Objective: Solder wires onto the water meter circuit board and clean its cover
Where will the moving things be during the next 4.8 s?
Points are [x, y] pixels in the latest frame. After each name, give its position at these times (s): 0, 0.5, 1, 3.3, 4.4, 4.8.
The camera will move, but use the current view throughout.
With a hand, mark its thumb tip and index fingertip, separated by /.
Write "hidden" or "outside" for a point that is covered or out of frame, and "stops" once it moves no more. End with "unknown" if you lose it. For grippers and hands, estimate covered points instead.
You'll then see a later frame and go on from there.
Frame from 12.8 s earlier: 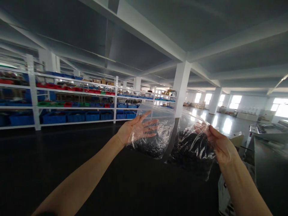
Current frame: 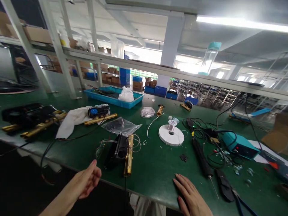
black water meter housing with brass pipe: [121, 151] [121, 152] [107, 149] [110, 156] stops
green circuit board with LCD: hidden hidden [96, 135] [113, 140] [112, 141] [117, 141]
clear plastic meter cover: [148, 110] [148, 110] [148, 110] [154, 152] [150, 176] [150, 176]
left hand: [98, 162]/[99, 176] [114, 159]/[117, 163] [96, 155]/[100, 165] [139, 160]/[134, 150] [108, 141]/[104, 137] [112, 141]/[110, 136]

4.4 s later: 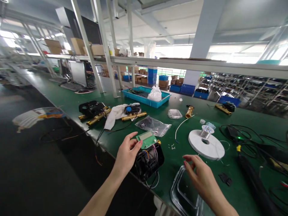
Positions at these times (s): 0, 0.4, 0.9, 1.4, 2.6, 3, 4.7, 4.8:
green circuit board with LCD: [146, 140] [152, 142] [157, 151] [157, 153] [157, 154] [156, 154] hidden hidden
left hand: [143, 140]/[138, 134] [146, 141]/[144, 134] [150, 150]/[152, 142] [155, 154]/[156, 145] stops
right hand: [185, 163]/[183, 160] [160, 156]/[157, 154] [170, 147]/[166, 143] [169, 152]/[164, 146] [169, 156]/[164, 149] [167, 155]/[165, 146] outside outside

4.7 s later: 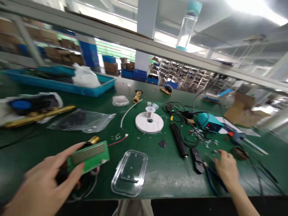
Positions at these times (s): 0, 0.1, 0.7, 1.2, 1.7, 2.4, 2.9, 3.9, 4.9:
green circuit board with LCD: hidden hidden [78, 166] [91, 163] [118, 173] [119, 178] [122, 175] stops
clear plastic meter cover: [130, 173] [130, 173] [130, 173] [130, 173] [131, 176] [123, 179] [124, 180] [123, 184] [125, 185]
right hand: [213, 156]/[215, 152] [204, 154]/[205, 148] [91, 163]/[87, 152] [106, 158]/[101, 146] [139, 163]/[141, 157] [126, 189]/[124, 164] [125, 191]/[129, 164] [127, 189]/[127, 168] [128, 190]/[124, 168]

